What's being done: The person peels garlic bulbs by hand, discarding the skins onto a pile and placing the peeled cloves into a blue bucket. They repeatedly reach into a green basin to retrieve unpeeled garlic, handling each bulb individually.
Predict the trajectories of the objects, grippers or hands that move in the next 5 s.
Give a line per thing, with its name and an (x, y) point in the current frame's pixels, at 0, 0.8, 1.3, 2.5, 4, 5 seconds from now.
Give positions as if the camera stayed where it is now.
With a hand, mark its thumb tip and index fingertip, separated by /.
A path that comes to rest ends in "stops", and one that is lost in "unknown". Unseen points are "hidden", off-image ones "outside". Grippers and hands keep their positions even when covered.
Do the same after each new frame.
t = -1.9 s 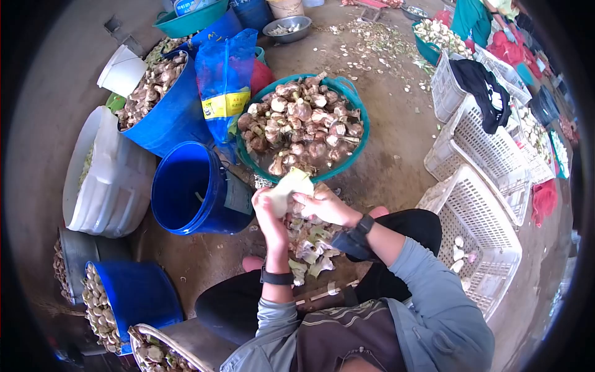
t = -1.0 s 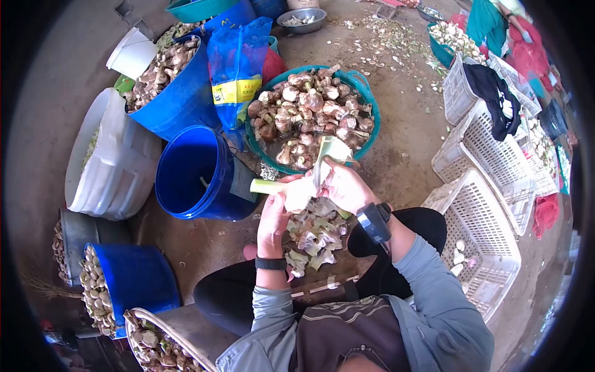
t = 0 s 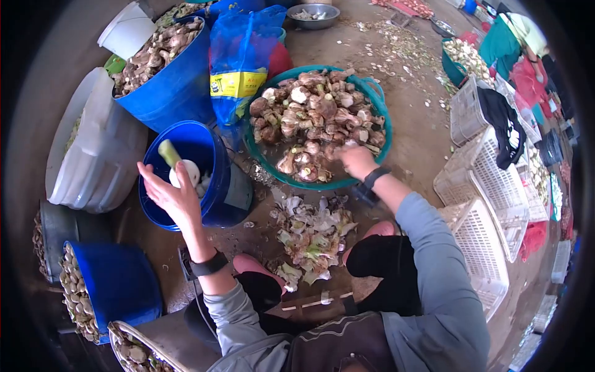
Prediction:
small garlic bulb: hidden (319, 200) (321, 226) (322, 209) hidden hidden
left hand: (172, 166)/(141, 163) (327, 216)/(306, 188) (328, 237)/(305, 199) (305, 213)/(281, 200) (450, 236)/(462, 213) (339, 230)/(330, 195)
right hand: (343, 158)/(342, 158) (326, 200)/(320, 195) (337, 218)/(327, 218) (339, 210)/(328, 198) (345, 174)/(342, 173) (344, 206)/(343, 209)

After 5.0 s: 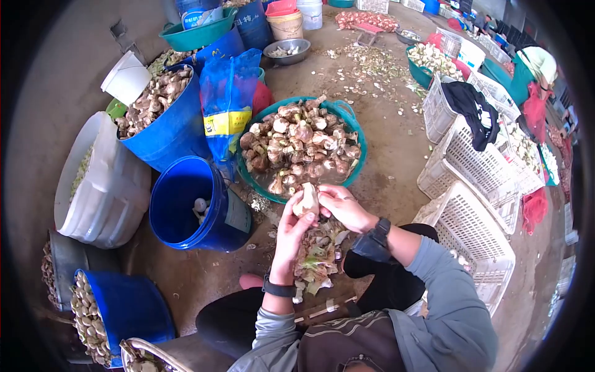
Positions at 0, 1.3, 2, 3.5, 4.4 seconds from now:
small white garlic bulb: (306, 202) (316, 212) (338, 176) hidden hidden
large garlic bulb with stem: hidden hidden hidden (308, 204) (296, 212)
left hand: (311, 214)/(303, 191) (307, 209)/(310, 197) (324, 161)/(330, 151) (319, 216)/(296, 193) (272, 201)/(286, 197)
right hand: (315, 198)/(316, 202) (333, 184)/(325, 187) (317, 240)/(318, 238) (313, 192)/(317, 197) (319, 209)/(310, 198)

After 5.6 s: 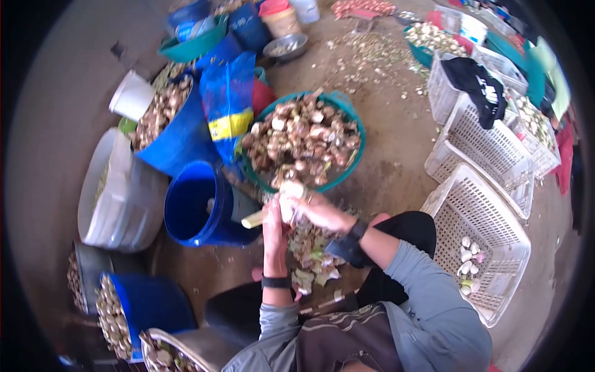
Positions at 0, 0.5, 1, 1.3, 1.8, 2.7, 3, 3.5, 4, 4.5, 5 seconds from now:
garlic bulb with long stem: hidden hidden hidden hidden hidden (289, 191) (285, 195) (281, 202) (288, 211) (265, 211) (273, 208)
left hand: (273, 203)/(280, 198) (266, 210)/(278, 204) (265, 210)/(274, 199) (252, 204)/(264, 190) (294, 190)/(294, 180) (297, 204)/(278, 186) (289, 203)/(272, 184) (267, 197)/(281, 191) (288, 215)/(287, 200) (252, 207)/(261, 199) (268, 198)/(277, 197)
right hand: (292, 200)/(282, 193) (330, 151)/(321, 163) (307, 199)/(307, 196) (315, 199)/(318, 199) (318, 168)/(318, 166) (292, 189)/(296, 191) (301, 186)/(292, 187) (299, 197)/(291, 197) (306, 179)/(298, 187) (288, 204)/(283, 198) (285, 216)/(284, 211)

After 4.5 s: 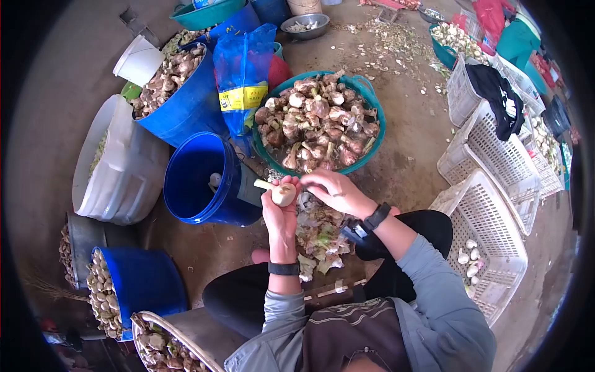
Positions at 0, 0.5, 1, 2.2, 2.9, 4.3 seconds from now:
garlic bulb with long stem: (283, 193) (294, 192) (436, 165) hidden hidden hidden
purple garlic bulb: hidden hidden hidden (306, 184) (310, 186) (287, 200)
left hand: (268, 187)/(279, 179) (289, 180)/(298, 179) (432, 162)/(422, 129) (324, 198)/(299, 169) (290, 171)/(314, 169) (275, 188)/(286, 179)
right hand: (312, 189)/(307, 181) (309, 202)/(307, 196) (319, 221)/(317, 218) (320, 169)/(316, 171) (329, 178)/(323, 171) (334, 184)/(329, 179)

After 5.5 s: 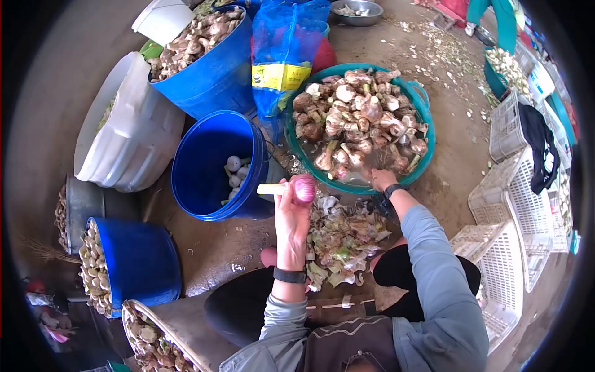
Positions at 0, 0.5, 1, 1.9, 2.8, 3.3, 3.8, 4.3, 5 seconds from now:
purple garlic bulb: (301, 190) (202, 196) hidden hidden hidden hidden hidden hidden hidden
small pinkish garlic bulb: hidden (355, 185) (375, 232) (356, 224) (346, 217) (364, 228) (341, 216) (483, 221) hidden
left hand: (285, 186)/(286, 180) (357, 205)/(340, 163) (381, 246)/(375, 221) (364, 222)/(342, 197) (343, 217)/(345, 201) (367, 234)/(363, 208) (326, 215)/(346, 202) (470, 220)/(467, 190) (358, 182)/(345, 161)
right hand: (371, 176)/(372, 172) (363, 182)/(358, 174) (383, 227)/(380, 227) (377, 216)/(365, 217) (383, 216)/(383, 203) (381, 220)/(379, 213) (370, 225)/(370, 218) (373, 207)/(370, 214) (362, 155)/(357, 154)

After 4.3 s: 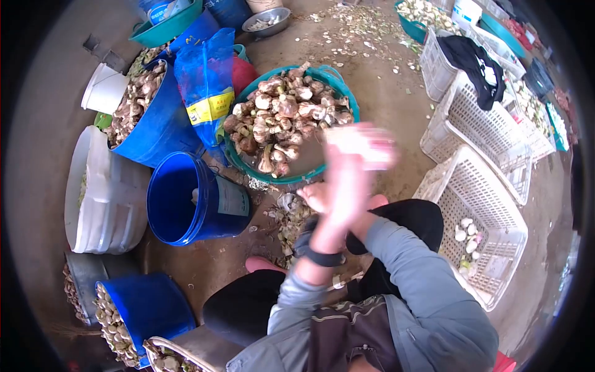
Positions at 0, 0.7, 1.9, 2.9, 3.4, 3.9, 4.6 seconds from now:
white garlic bulb with stem: hidden (288, 158) (276, 199) (268, 204) (255, 203) hidden hidden
left hand: (349, 153)/(339, 131) (282, 169)/(268, 157) (253, 192)/(274, 179) (250, 197)/(264, 184) (237, 198)/(246, 189) (239, 174)/(231, 162) (284, 201)/(274, 177)
right hand: (303, 185)/(307, 192) (284, 147)/(283, 148) (286, 188)/(277, 188) (299, 171)/(292, 178) (299, 206)/(305, 202) (310, 148)/(307, 147) (286, 182)/(279, 180)

